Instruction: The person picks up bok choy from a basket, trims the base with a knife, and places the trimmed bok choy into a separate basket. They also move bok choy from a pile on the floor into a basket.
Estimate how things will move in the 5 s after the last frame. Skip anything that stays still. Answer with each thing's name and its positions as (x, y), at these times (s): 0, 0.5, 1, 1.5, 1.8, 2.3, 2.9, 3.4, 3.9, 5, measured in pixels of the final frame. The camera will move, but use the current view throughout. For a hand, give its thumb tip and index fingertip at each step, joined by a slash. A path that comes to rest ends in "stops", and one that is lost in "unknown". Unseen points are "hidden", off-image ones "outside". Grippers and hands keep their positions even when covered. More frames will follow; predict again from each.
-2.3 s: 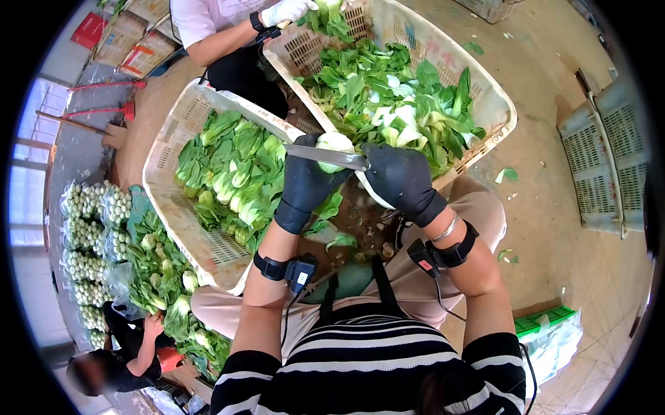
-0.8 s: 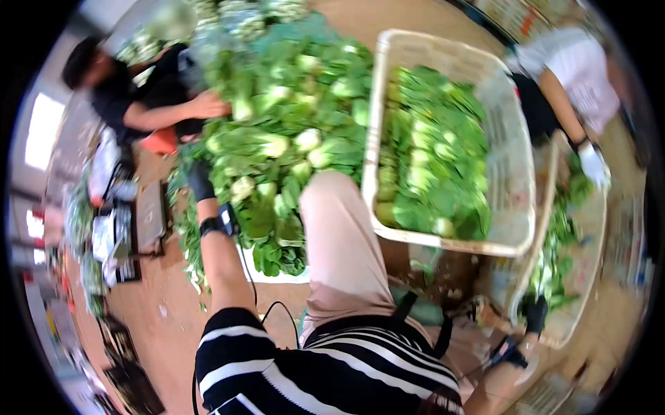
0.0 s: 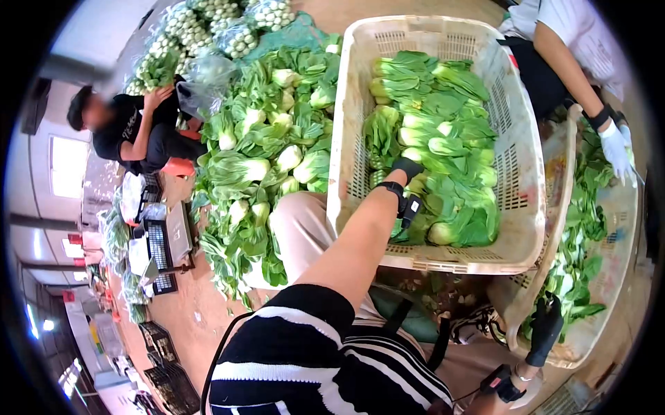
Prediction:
knife with steel blade: (548, 290) (550, 289) (558, 279) (560, 316) (564, 327) (558, 319) (591, 345) (589, 332) (605, 336) (587, 302)
large bok choy head: (414, 187) (415, 194) (472, 221) (525, 326) (522, 317) (555, 321) (559, 329) (555, 349) (559, 344) (526, 328)
left hand: (424, 167)/(414, 165) (424, 189)/(406, 172) (472, 219)/(483, 178) (520, 325)/(574, 277) (529, 331)/(556, 287) (551, 335)/(577, 303) (558, 345)/(586, 309) (560, 349)/(577, 328) (589, 312)/(588, 311) (562, 301)/(558, 315)
right hand: (542, 300)/(549, 296) (541, 305)/(550, 297) (532, 297)/(557, 280) (529, 327)/(541, 302) (551, 339)/(578, 333) (557, 336)/(562, 335) (569, 360)/(584, 345) (575, 355)/(583, 342) (582, 358)/(586, 340) (577, 318)/(590, 310)

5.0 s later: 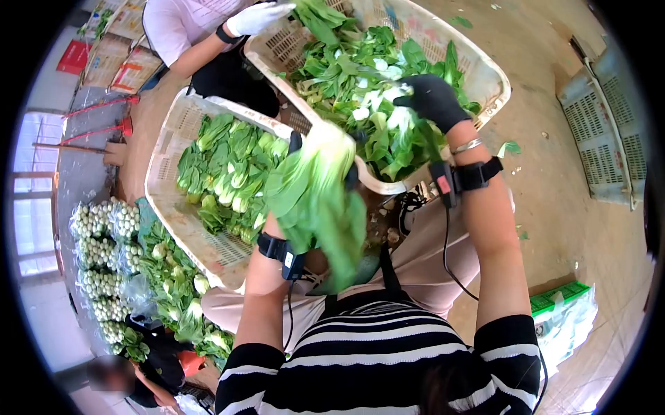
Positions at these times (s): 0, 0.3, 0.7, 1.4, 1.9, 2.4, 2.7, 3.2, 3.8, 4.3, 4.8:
knife with steel blade: (379, 80) (337, 95) (319, 149) (361, 88) (320, 175) (314, 192) (311, 165) (313, 171) (313, 178) (318, 169) (395, 102)
large bok choy head: (320, 187) (335, 184) (317, 164) (320, 199) (323, 199) (322, 205) (325, 197) (321, 183) (318, 174) (327, 166) (324, 159)
left hand: (301, 140)/(338, 138) (311, 153)/(329, 136) (349, 179)/(296, 130) (324, 233)/(317, 153) (302, 214)/(307, 163) (307, 223)/(321, 169) (300, 204)/(322, 163) (313, 183)/(317, 154) (321, 179)/(316, 151) (339, 173)/(324, 140) (340, 173)/(315, 128)
right hand: (395, 96)/(398, 74) (345, 127)/(351, 116) (341, 168)/(319, 128) (380, 109)/(383, 88) (353, 175)/(339, 158) (351, 194)/(320, 163) (348, 181)/(324, 147) (354, 168)/(354, 157) (351, 172)/(350, 161) (353, 164)/(357, 157) (403, 118)/(408, 115)

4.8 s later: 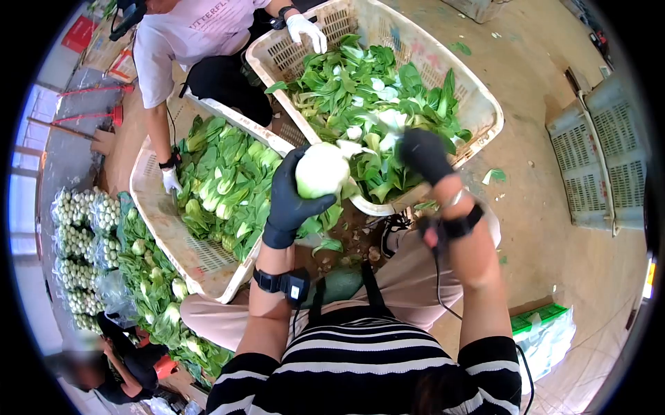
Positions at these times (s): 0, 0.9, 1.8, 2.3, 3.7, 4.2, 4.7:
knife with steel blade: (393, 127) (371, 108) (360, 124) (354, 131) (295, 149) (310, 169) (439, 108)
large bok choy head: (322, 178) (302, 225) (208, 373) hidden hidden hidden hidden
broad-leafed bok choy head: hidden hidden hidden hidden (287, 220) (307, 177) (316, 163)
left hand: (338, 195)/(316, 147) (270, 191)/(302, 177) (212, 373)/(203, 375) (146, 323)/(139, 318) (286, 231)/(290, 172) (325, 184)/(303, 152) (328, 164)/(305, 125)
right hand: (399, 143)/(404, 140) (378, 121)/(382, 106) (396, 152)/(401, 146) (360, 154)/(368, 144) (286, 212)/(285, 174) (344, 179)/(348, 171) (434, 129)/(436, 131)

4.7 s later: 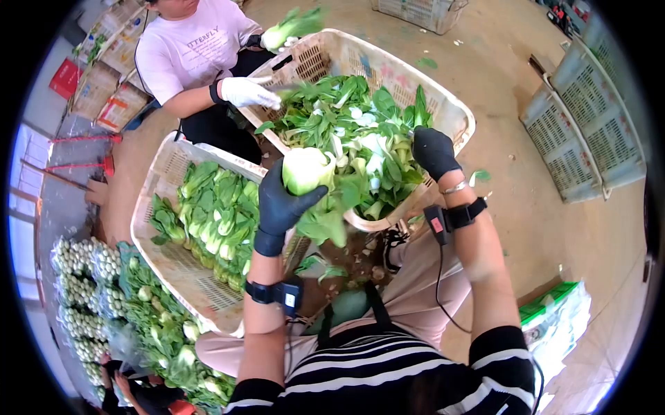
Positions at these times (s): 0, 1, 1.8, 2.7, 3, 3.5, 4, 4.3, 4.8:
knife with steel blade: (414, 122) (342, 139) (322, 190) (323, 139) (258, 219) (268, 238) (271, 205) (278, 208) (279, 215)
broad-leafed bok choy head: (314, 187) (338, 213) (331, 215) (260, 264) (284, 268) (292, 267) (297, 271) (297, 272) (304, 276)
left hand: (324, 186)/(299, 155) (313, 171)/(325, 165) (340, 232)/(329, 187) (222, 255)/(243, 230) (248, 250)/(266, 231) (297, 261)/(279, 224) (275, 254)/(280, 229) (277, 255)/(270, 227) (288, 262)/(282, 232)
right hand: (412, 143)/(414, 145) (346, 184)/(344, 174) (347, 215)/(336, 181) (329, 169)/(331, 160) (277, 239)/(276, 225) (294, 252)/(274, 227) (291, 232)/(294, 223) (296, 235)/(297, 220) (298, 246)/(295, 229)

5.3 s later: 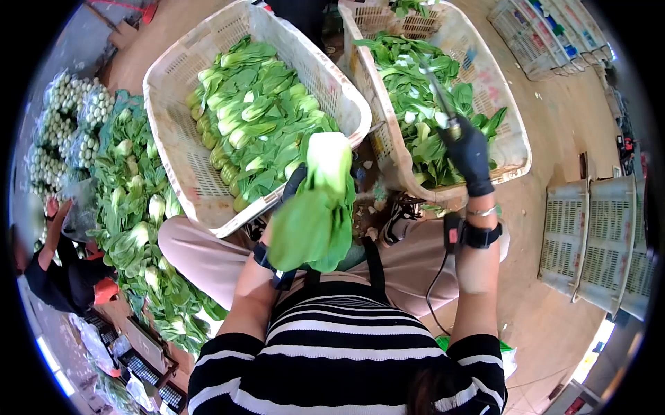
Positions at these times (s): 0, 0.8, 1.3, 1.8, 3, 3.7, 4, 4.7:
knife with steel blade: (444, 102) (368, 140) (415, 106) (388, 112) (377, 95) (404, 142) (419, 122) (428, 111)
broad-leafed bok choy head: (322, 197) (341, 194) (129, 271) (125, 258) hidden hidden hidden hidden
small bok choy head: hidden hidden hidden hidden (338, 104) (392, 176) (408, 149) (443, 124)
left hand: (305, 164)/(332, 156) (326, 172)/(352, 160) (122, 280)/(120, 264) (114, 275)/(114, 269) (336, 120)/(347, 104) (386, 183)/(393, 152) (417, 159)/(416, 126) (447, 133)/(445, 116)
right hand: (439, 130)/(452, 115) (377, 179)/(380, 158) (400, 142)/(400, 137) (377, 143)/(374, 136) (365, 134)/(375, 107) (412, 174)/(414, 141) (435, 153)/(440, 135) (464, 136)/(469, 129)

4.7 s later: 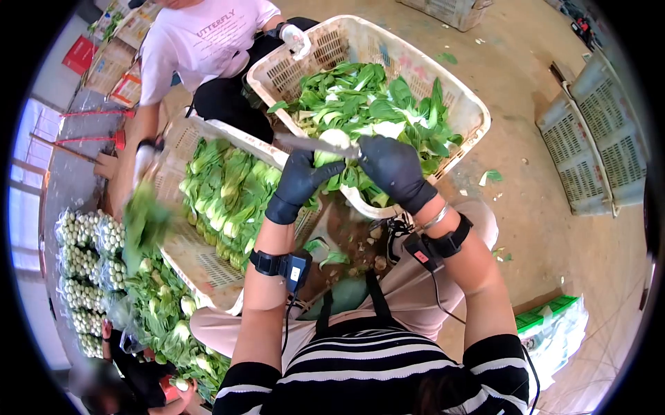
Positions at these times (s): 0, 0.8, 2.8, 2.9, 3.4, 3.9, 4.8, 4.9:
knife with steel blade: (327, 147) (412, 92) (345, 149) (330, 153) (323, 155) (324, 163) (299, 156) (312, 145)
small bok choy head: (335, 156) (389, 153) hidden hidden hidden hidden hidden hidden
bok choy head with yellowish base: hidden hidden hidden hidden (250, 251) (244, 247) (284, 196) (291, 191)
left hand: (339, 162)/(335, 146) (351, 109)/(329, 92) (162, 366)/(160, 359) (143, 329)/(143, 320) (235, 233)/(226, 230) (235, 231)/(221, 224) (273, 214)/(285, 212) (297, 222)/(286, 217)
right hand: (375, 145)/(376, 136) (407, 135)/(401, 122) (361, 164)/(358, 155) (346, 173)/(347, 159) (336, 170)/(335, 162) (335, 177)/(331, 163) (297, 206)/(295, 179) (303, 197)/(307, 187)

